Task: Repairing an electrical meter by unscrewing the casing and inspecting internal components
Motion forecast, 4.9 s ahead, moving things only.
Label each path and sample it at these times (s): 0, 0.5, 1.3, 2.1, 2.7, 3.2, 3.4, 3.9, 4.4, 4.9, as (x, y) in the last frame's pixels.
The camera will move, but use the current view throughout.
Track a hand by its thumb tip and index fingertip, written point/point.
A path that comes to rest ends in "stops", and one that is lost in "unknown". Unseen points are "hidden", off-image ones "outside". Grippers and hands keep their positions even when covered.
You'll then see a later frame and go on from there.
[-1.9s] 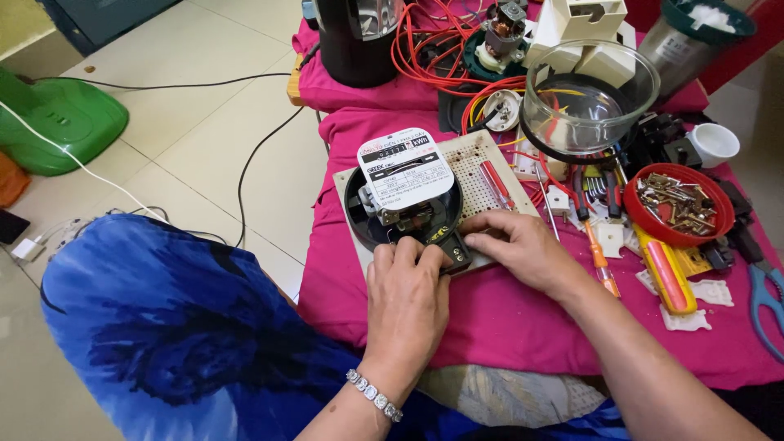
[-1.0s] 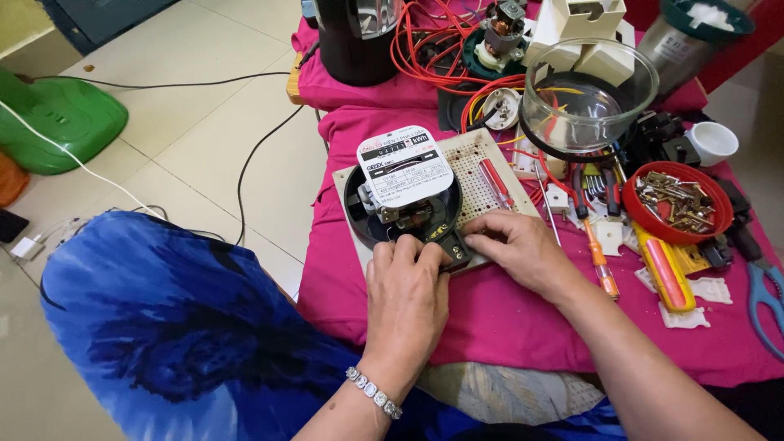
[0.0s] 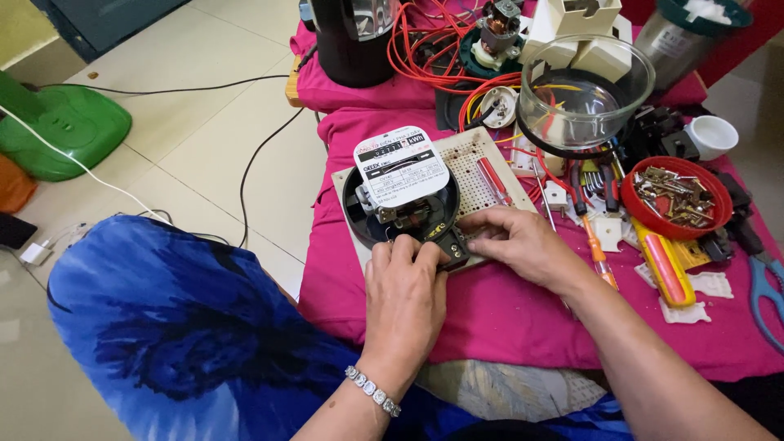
red-handled long screwdriver: (505, 200) (505, 200) (505, 200) (527, 222) (515, 157) (548, 141) (491, 180) (474, 195) (472, 195) (531, 154)
left hand: (438, 273)/(442, 259) (441, 274)/(445, 260) (440, 275)/(445, 259) (471, 281)/(470, 260) (463, 267)/(474, 255) (407, 272)/(416, 246) (367, 270)/(369, 253) (345, 244)/(356, 230) (361, 245)/(354, 228) (420, 249)/(345, 223)
right hand: (478, 249)/(461, 225) (475, 238)/(470, 232) (475, 245)/(465, 229) (527, 212)/(524, 222) (509, 180)/(508, 166) (522, 197)/(508, 191) (494, 218)/(484, 213) (478, 227)/(465, 217) (468, 224)/(465, 245) (518, 177)/(503, 176)

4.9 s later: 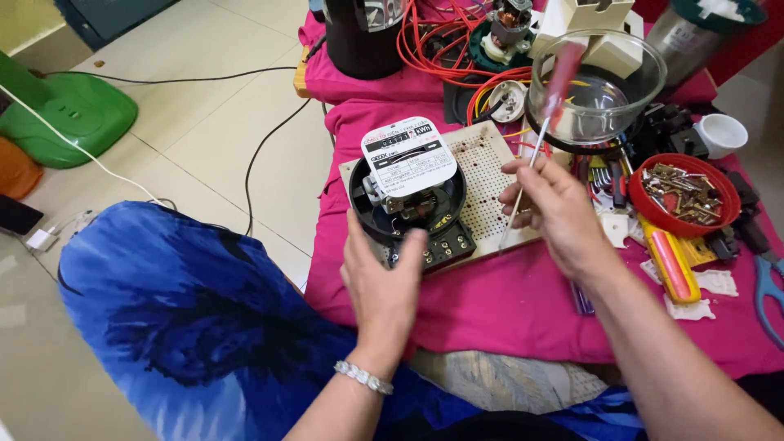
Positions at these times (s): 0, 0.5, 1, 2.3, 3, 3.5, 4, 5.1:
red-handled long screwdriver: (538, 145) (507, 169) (498, 178) (537, 131) (509, 142) (510, 141) (502, 145) (487, 140)
left hand: (425, 237)/(351, 212) (451, 279)/(443, 255) (446, 273)/(454, 250) (443, 273)/(454, 248) (442, 277)/(452, 250) (442, 274)/(454, 250) (441, 276)/(453, 250) (522, 151)/(470, 129)
right hand: (524, 167)/(509, 166) (507, 197)/(492, 193) (500, 209)/(485, 200) (505, 175)/(499, 166) (481, 194)/(476, 184) (487, 207)/(478, 190) (477, 208)/(480, 195) (485, 209)/(484, 212)

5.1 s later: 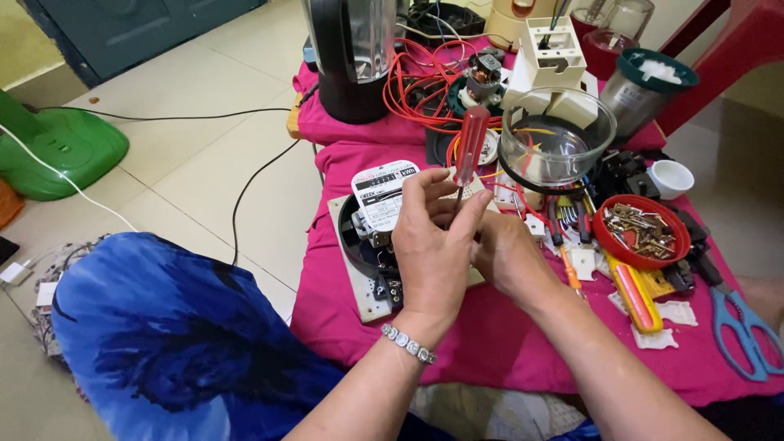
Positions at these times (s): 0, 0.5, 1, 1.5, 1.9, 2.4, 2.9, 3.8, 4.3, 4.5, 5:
red-handled long screwdriver: (463, 184) (466, 193) (456, 186) (459, 189) (474, 191) (479, 190) (483, 197) (473, 207) (458, 212) stops
black electric meter with white faceplate: (383, 233) (383, 233) (383, 233) (383, 233) (383, 233) (383, 233) (383, 233) (400, 229) stops
left hand: (492, 194)/(447, 174) (487, 187)/(469, 176) (483, 184)/(454, 173) (490, 188)/(459, 169) (492, 189)/(491, 173) (492, 194)/(493, 174) (502, 198)/(494, 179) (346, 201)/(360, 195) (320, 201)/(338, 186) (320, 204)/(337, 187) (327, 203)/(344, 185)
right hand: (463, 244)/(461, 247) (460, 249)/(463, 249) (460, 249)/(457, 243) (464, 250)/(459, 241) (459, 249)/(463, 243) (462, 250)/(461, 243) (457, 249)/(464, 247) (469, 245)/(459, 223) (463, 255)/(450, 227) (462, 256)/(448, 228) (461, 261)/(448, 234)

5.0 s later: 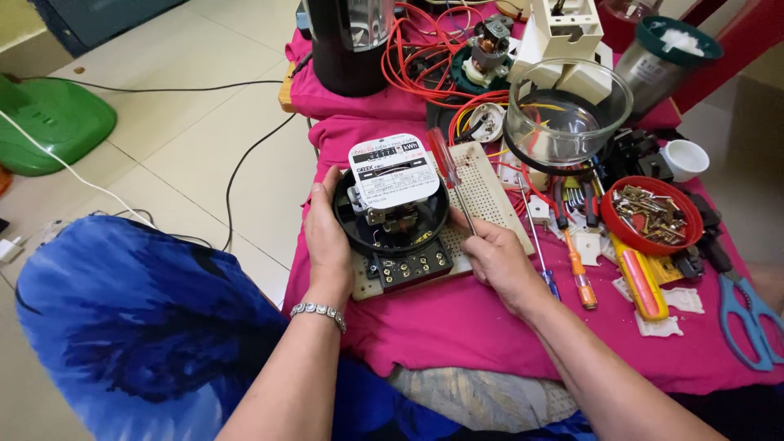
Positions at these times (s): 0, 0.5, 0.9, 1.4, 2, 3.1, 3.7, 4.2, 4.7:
red-handled long screwdriver: (458, 200) (477, 199) (476, 201) (492, 193) (406, 201) (398, 198) (396, 193) (389, 198) (389, 195)
left hand: (319, 183)/(338, 163) (365, 278)/(368, 262) (374, 286)/(375, 269) (352, 271)/(346, 252) (366, 289)/(371, 269) (373, 290)/(374, 272) (375, 276)/(380, 264) (379, 264)/(374, 257) (380, 264)/(375, 260)
right hand: (463, 246)/(449, 217) (479, 218)/(463, 208) (485, 216)/(465, 213) (473, 200)/(460, 194) (387, 234)/(382, 232) (382, 232)/(380, 242) (384, 230)/(380, 234) (380, 192)/(410, 159) (391, 173)/(368, 132)

